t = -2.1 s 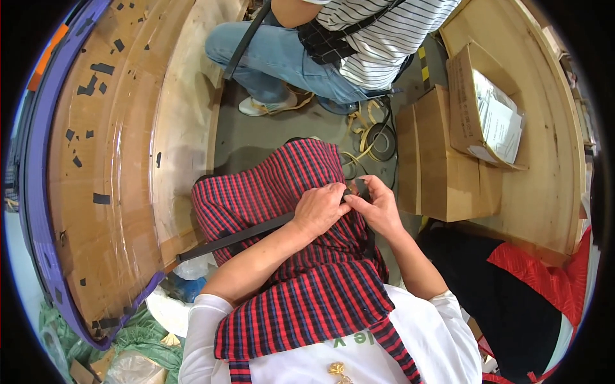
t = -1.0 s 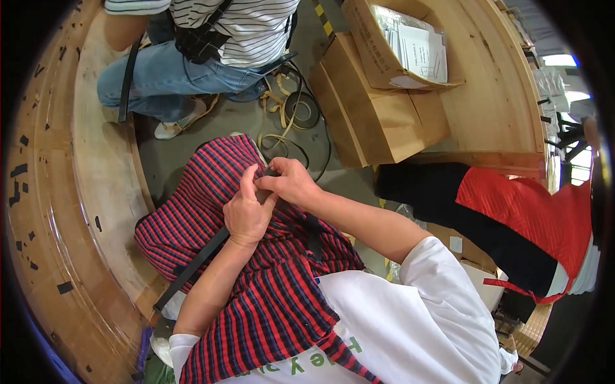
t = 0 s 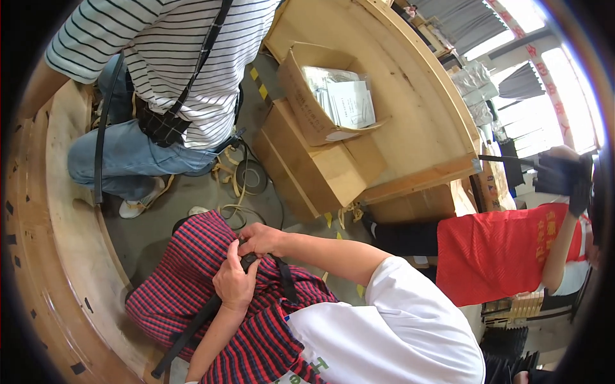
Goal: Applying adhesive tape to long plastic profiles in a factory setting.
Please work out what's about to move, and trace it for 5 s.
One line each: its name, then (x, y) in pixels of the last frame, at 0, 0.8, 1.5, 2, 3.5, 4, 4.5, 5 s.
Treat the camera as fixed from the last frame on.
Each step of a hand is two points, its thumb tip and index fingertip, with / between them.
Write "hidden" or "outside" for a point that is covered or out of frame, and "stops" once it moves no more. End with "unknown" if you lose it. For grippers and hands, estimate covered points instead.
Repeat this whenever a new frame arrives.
left hand: (257, 263)/(234, 241) (253, 260)/(238, 237) (253, 254)/(236, 231) (252, 249)/(240, 228) (248, 254)/(236, 225) (245, 264)/(232, 233) (250, 261)/(233, 238) (244, 264)/(224, 245)
right hand: (236, 254)/(242, 252) (239, 249)/(240, 244) (244, 242)/(242, 241) (249, 250)/(241, 232) (254, 250)/(242, 234) (246, 258)/(238, 245) (256, 254)/(244, 245) (247, 243)/(242, 233)

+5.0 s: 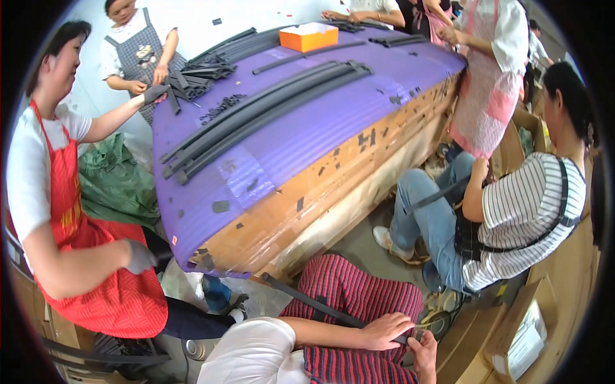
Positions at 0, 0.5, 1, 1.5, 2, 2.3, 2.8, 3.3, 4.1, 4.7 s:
long black plastic strip: (332, 312) (356, 321) (283, 74) (280, 83) (261, 97) hidden hidden hidden hidden hidden
long black plastic strip: (307, 54) (307, 54) (307, 54) (307, 54) (307, 54) (307, 54) (307, 54) (316, 51) (296, 121) (356, 323)
left hand: (397, 342)/(411, 323) (351, 333)/(352, 312) (289, 83)/(276, 73) (301, 96)/(292, 88) (302, 78)/(292, 77) (284, 54)/(287, 53) (272, 70)/(273, 68) (287, 63)/(285, 60) (70, 237)/(68, 206) (262, 306)/(272, 299)
right hand: (411, 338)/(417, 332) (443, 319)/(437, 320) (389, 312)/(393, 309) (388, 309)/(392, 306) (388, 307)/(392, 306) (387, 308)/(392, 302) (386, 306)/(391, 300) (385, 305)/(391, 301) (394, 304)/(397, 302) (454, 322)/(442, 318)

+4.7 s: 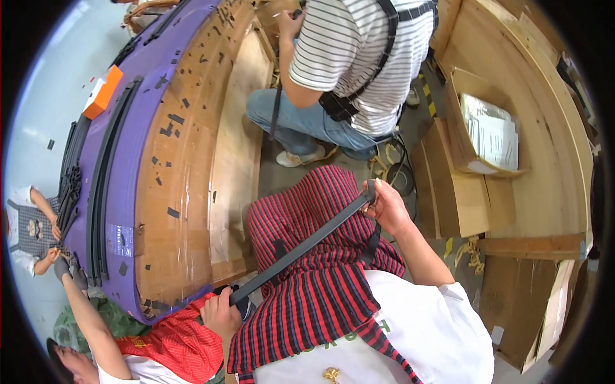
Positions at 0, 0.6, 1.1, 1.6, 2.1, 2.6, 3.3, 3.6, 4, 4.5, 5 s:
long black plastic strip: (300, 250) (304, 246) (312, 237) (312, 242) (311, 246) (316, 243) (311, 248) (310, 253) (327, 253) (337, 242) (346, 231)
small black ring: hidden hidden hidden hidden (87, 215) (224, 288) (334, 226) (366, 217) (381, 222) (379, 222) (385, 218)
left hand: (229, 299)/(228, 289) (273, 275)/(267, 267) (154, 293)/(156, 280) (98, 216)/(100, 211) (88, 220)/(86, 217) (221, 295)/(228, 291) (331, 223)/(334, 228) (363, 216)/(362, 220) (379, 219)/(380, 225) (374, 221)/(380, 226) (360, 218)/(358, 215)
right hand: (379, 179)/(367, 185) (370, 194)/(371, 187) (372, 184)/(371, 181) (379, 196)/(379, 194) (373, 197)/(373, 193) (371, 198)/(370, 190) (364, 211)/(368, 205) (399, 211)/(404, 200) (383, 227)/(389, 212) (382, 226)/(389, 210) (388, 222)/(395, 208)

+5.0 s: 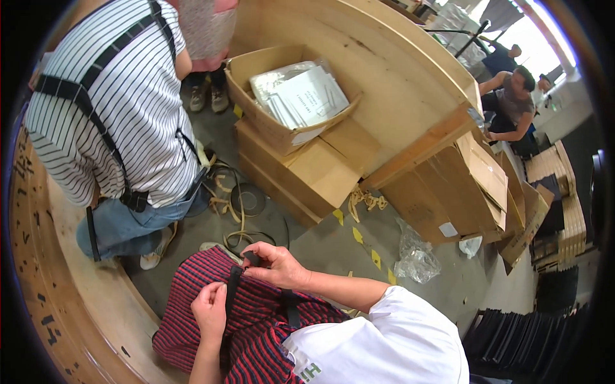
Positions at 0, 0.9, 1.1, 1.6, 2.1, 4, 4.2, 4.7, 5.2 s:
long black plastic strip: (229, 302) (231, 309) (231, 310) (228, 317) (230, 309) (226, 321) (225, 333) (221, 337) (217, 335)
small black ring: (243, 272) hidden hidden (251, 269) hidden hidden hidden (227, 275) (236, 272)
left hand: (225, 288)/(223, 284) (237, 310)/(224, 310) (237, 309)/(225, 309) (241, 311)/(228, 315) (236, 306)/(223, 307) (237, 316)/(223, 316) (237, 330)/(224, 332) (224, 335)/(219, 340) (225, 339)/(217, 339)
right hand: (248, 273)/(244, 255) (262, 271)/(259, 251) (264, 265)/(260, 246) (256, 270)/(248, 257) (260, 268)/(256, 251) (244, 279)/(237, 270) (253, 265)/(250, 254) (231, 279)/(224, 269) (241, 274)/(234, 266)

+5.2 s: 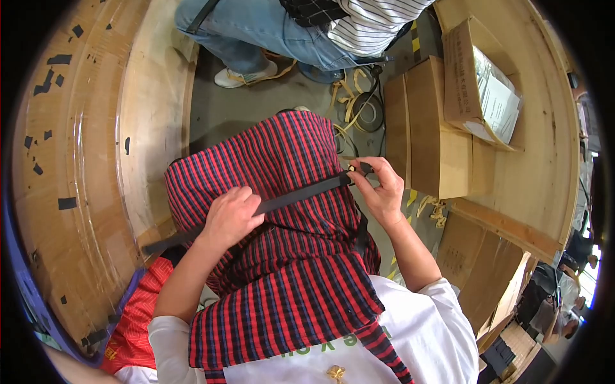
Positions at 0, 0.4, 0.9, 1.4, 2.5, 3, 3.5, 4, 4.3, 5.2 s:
long black plastic strip: (261, 207) (258, 205) (258, 203) (249, 202) (241, 206) stops
small black ring: (352, 169) (346, 178) (343, 181) (339, 183) (338, 175) stops
left hand: (259, 215)/(251, 208) (261, 210)/(255, 202) (262, 208)/(256, 201) (270, 216)/(255, 200) (324, 186)/(331, 175) (329, 180)/(332, 169) (330, 181)/(334, 170) (331, 180)/(334, 169) (331, 179)/(334, 169) (359, 228)/(366, 217)
right hand: (352, 175)/(359, 163) (349, 184)/(355, 172) (347, 186)/(352, 175) (371, 194)/(376, 184) (348, 181)/(352, 168) stops

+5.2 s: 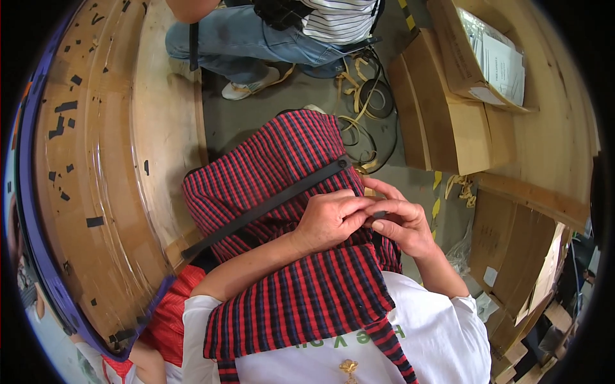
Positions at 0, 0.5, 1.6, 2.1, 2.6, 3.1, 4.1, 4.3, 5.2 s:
left hand: (367, 215)/(373, 202) (368, 224)/(368, 208) (369, 218)/(373, 206) (320, 183)/(318, 169) (330, 170)/(328, 157) (336, 178)/(330, 160) (333, 178)/(339, 168) (332, 178)/(338, 166) (327, 186)/(306, 173)
right hand: (375, 226)/(367, 211) (378, 233)/(369, 213) (375, 214)/(368, 204) (387, 202)/(384, 208) (380, 182)/(374, 182) (354, 166)/(356, 160) (372, 175)/(373, 173) (370, 175)/(370, 174) (358, 157)/(359, 160)

